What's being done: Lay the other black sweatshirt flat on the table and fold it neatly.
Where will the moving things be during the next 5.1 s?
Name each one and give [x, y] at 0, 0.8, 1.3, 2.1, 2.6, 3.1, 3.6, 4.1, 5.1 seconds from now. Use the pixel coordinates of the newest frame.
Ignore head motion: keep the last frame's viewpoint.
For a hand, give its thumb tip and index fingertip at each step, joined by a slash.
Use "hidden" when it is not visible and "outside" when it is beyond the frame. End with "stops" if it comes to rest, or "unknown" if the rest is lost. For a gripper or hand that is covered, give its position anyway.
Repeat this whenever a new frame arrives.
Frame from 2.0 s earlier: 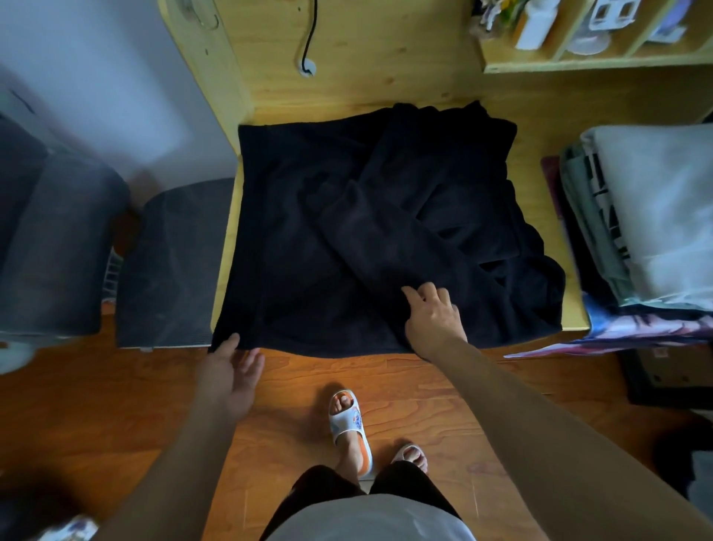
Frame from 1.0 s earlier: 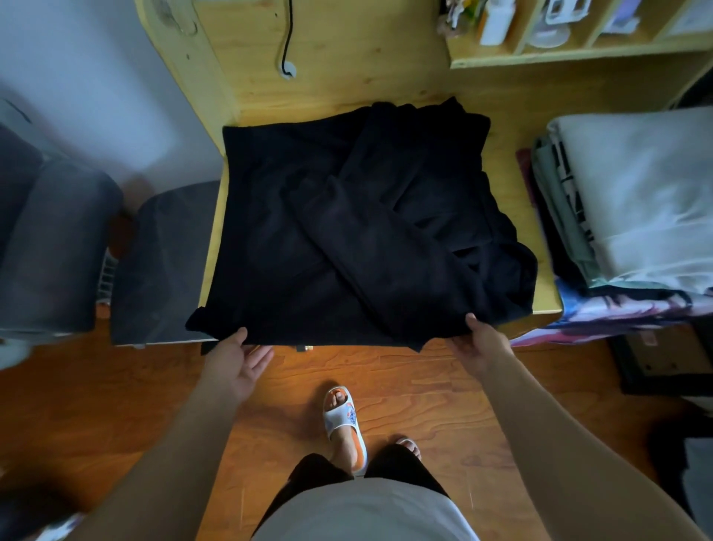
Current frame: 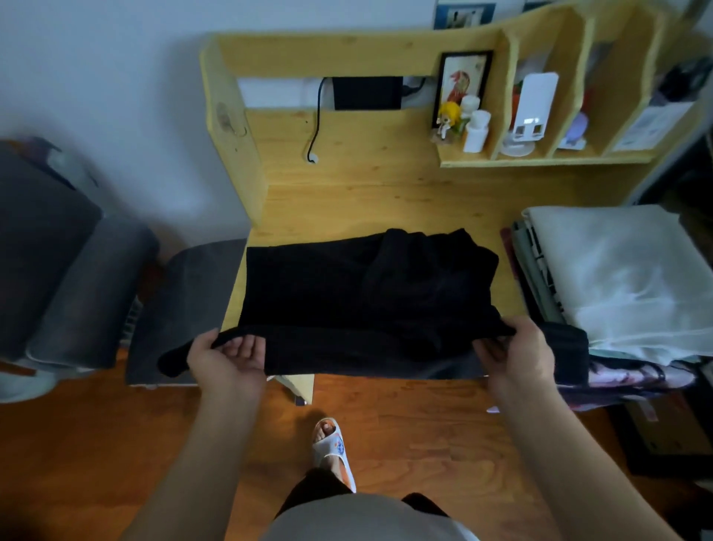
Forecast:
black sweatshirt: [370, 307] [365, 277] [369, 268] [378, 266] [383, 240] [383, 240] [354, 249] [332, 257] [342, 267]
left hand: [222, 327]/[232, 336] [341, 276]/[330, 264] [332, 323]/[340, 334] [317, 316]/[318, 324] [418, 266]/[412, 249] [403, 263]/[397, 247] [305, 278]/[299, 264] [268, 283]/[252, 270] [257, 265]/[259, 269]
right hand: [501, 318]/[494, 315] [417, 260]/[427, 251] [485, 290]/[489, 293] [488, 295]/[492, 296] [434, 242]/[443, 224] [405, 247]/[410, 236] [402, 260]/[409, 250] [343, 278]/[354, 261] [376, 243]/[369, 224]

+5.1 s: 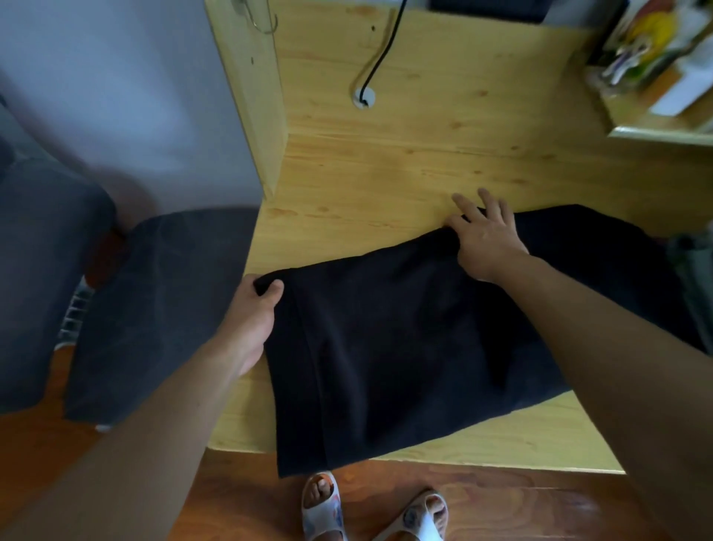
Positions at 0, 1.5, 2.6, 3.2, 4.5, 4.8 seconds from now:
black sweatshirt: [474, 323] [489, 327] [478, 348] [478, 348] [614, 352] [645, 352]
left hand: [279, 274]/[280, 278] [273, 453]/[279, 470] [375, 347]/[360, 303] [279, 406]/[208, 380] [627, 454]/[602, 400] [605, 380]/[563, 330]
right hand: [465, 249]/[452, 216] [504, 331]/[524, 306] [478, 350]/[499, 316] [444, 381]/[459, 340] [694, 345]/[644, 345] [620, 373]/[628, 297]

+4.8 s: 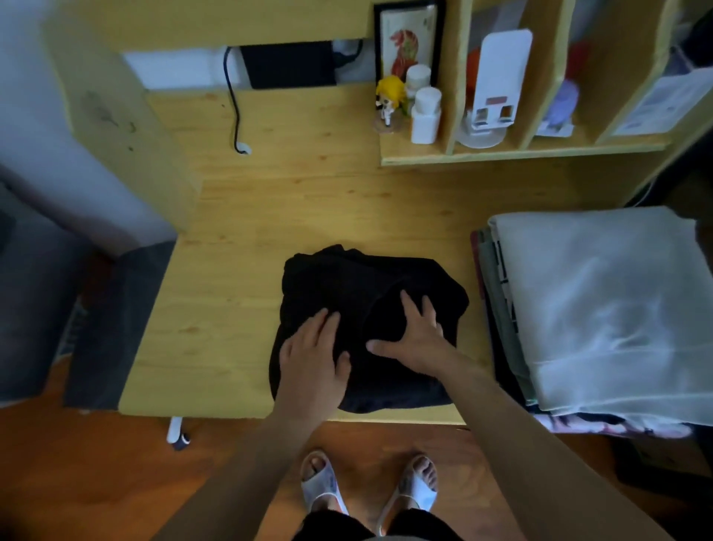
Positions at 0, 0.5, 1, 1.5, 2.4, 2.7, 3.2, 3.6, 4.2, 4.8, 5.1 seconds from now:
black sweatshirt: [365, 327] [360, 324] [362, 327] [369, 332] [364, 333] [363, 337] [361, 332] [359, 330] [340, 343] [300, 360] [251, 287]
left hand: [352, 349]/[340, 316] [349, 371]/[338, 325] [343, 393]/[341, 339] [341, 406]/[344, 343] [319, 376]/[297, 342] [291, 383]/[277, 323] [342, 331]/[345, 301] [346, 344]/[352, 315] [307, 345]/[256, 349] [273, 361]/[260, 331] [193, 290]/[238, 289]
right hand: [366, 344]/[404, 287] [416, 300]/[415, 301] [380, 268]/[415, 264] [431, 277]/[442, 285] [405, 305]/[425, 303] [432, 320]/[453, 324] [438, 324]/[462, 321] [407, 307]/[421, 283] [403, 361]/[446, 346] [338, 376]/[360, 348] [188, 364]/[209, 326]

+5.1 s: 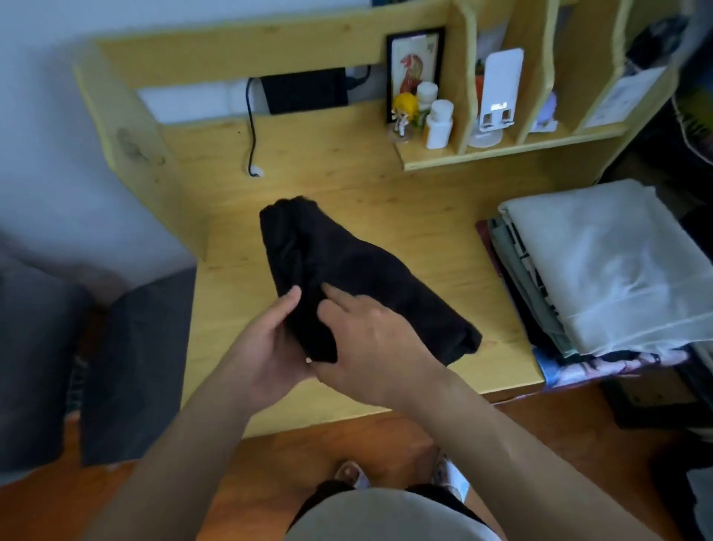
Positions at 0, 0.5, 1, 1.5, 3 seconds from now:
black sweatshirt: [356, 279] [335, 345] [342, 358] [373, 373] [612, 256]
left hand: [303, 290]/[329, 288] [311, 358]/[278, 359] [297, 389]/[287, 378] [342, 395]/[344, 380] [590, 226]/[564, 204]
right hand: [312, 358]/[320, 321] [380, 333]/[400, 341] [399, 380]/[443, 389] [447, 379]/[434, 381] [618, 206]/[622, 177]

